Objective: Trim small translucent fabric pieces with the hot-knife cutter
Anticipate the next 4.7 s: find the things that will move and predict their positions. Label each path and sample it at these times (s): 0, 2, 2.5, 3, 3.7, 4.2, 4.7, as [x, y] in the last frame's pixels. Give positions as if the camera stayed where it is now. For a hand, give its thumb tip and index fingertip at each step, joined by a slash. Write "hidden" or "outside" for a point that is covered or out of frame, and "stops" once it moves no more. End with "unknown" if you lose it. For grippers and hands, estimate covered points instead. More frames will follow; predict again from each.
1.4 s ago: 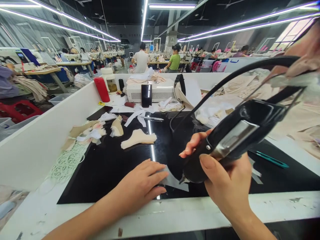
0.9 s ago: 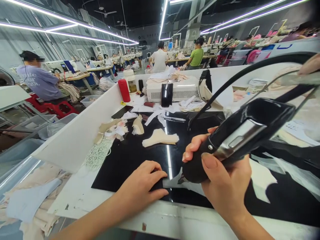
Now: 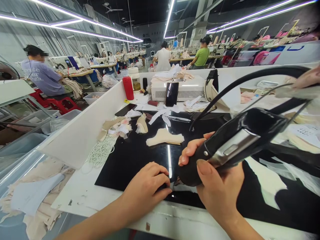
black hot-knife cutter: [233, 145] [222, 152] [235, 151] [248, 149] [253, 137] [256, 144] [250, 153]
translucent fabric piece: [182, 187] [172, 189] [181, 187] [189, 185] [190, 186] [188, 188] [180, 191]
left hand: [170, 189]/[169, 189] [164, 193]/[166, 189] [172, 199]/[173, 190] [174, 184]/[180, 170] [181, 208]/[190, 176] [179, 215]/[190, 176] [179, 213]/[194, 172]
right hand: [195, 156]/[206, 147] [189, 161]/[197, 148] unknown

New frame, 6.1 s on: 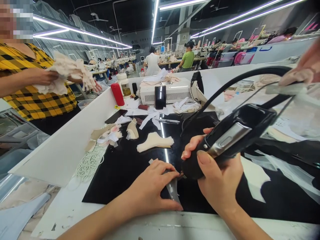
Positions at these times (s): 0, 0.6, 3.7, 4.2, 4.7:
black hot-knife cutter: [229, 139] [234, 144] hidden hidden [215, 139]
translucent fabric piece: [171, 187] [172, 190] hidden hidden [179, 178]
right hand: [196, 149]/[206, 135] [199, 156]/[207, 139] unknown

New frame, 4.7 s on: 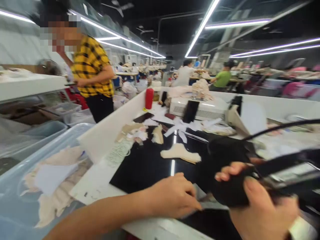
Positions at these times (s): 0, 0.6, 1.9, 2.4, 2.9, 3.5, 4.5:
black hot-knife cutter: [273, 175] [299, 184] [308, 195] [314, 200] [318, 209] outside outside
left hand: [198, 210]/[200, 211] [193, 212]/[203, 205] [194, 231]/[208, 214] [197, 234]/[207, 213] [196, 234]/[208, 211] [201, 238]/[206, 213] [197, 235]/[207, 211]
right hand: [241, 175]/[258, 167] [249, 178]/[259, 167] [251, 187]/[263, 175] [254, 193]/[264, 179] [254, 202]/[258, 182] [285, 186]/[305, 178] [289, 185]/[311, 180]

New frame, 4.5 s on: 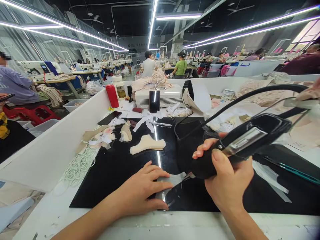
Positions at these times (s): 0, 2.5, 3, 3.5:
translucent fabric piece: [171, 181] hidden hidden [156, 159]

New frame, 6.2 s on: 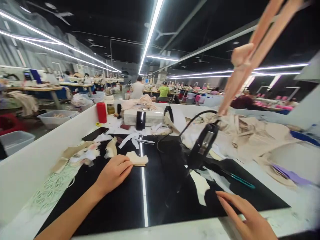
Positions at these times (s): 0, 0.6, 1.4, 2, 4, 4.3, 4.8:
translucent fabric piece: hidden hidden hidden [191, 182] hidden hidden [136, 193]
left hand: [130, 165]/[133, 166] [140, 179]/[144, 183] [184, 202]/[188, 194] [185, 201]/[190, 192] [147, 190]/[150, 189] [140, 180]/[143, 183] [139, 177]/[137, 183]
right hand: [221, 203]/[216, 195] [202, 194]/[196, 196] [196, 190]/[192, 195] [194, 187]/[194, 188] unknown

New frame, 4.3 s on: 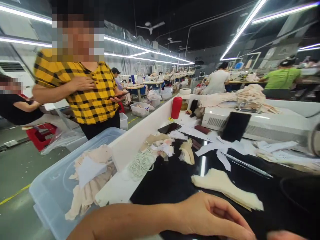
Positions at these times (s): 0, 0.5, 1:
translucent fabric piece: hidden outside [228, 233]
left hand: outside/[248, 237] [248, 227]/[232, 225] [240, 217]/[219, 212]

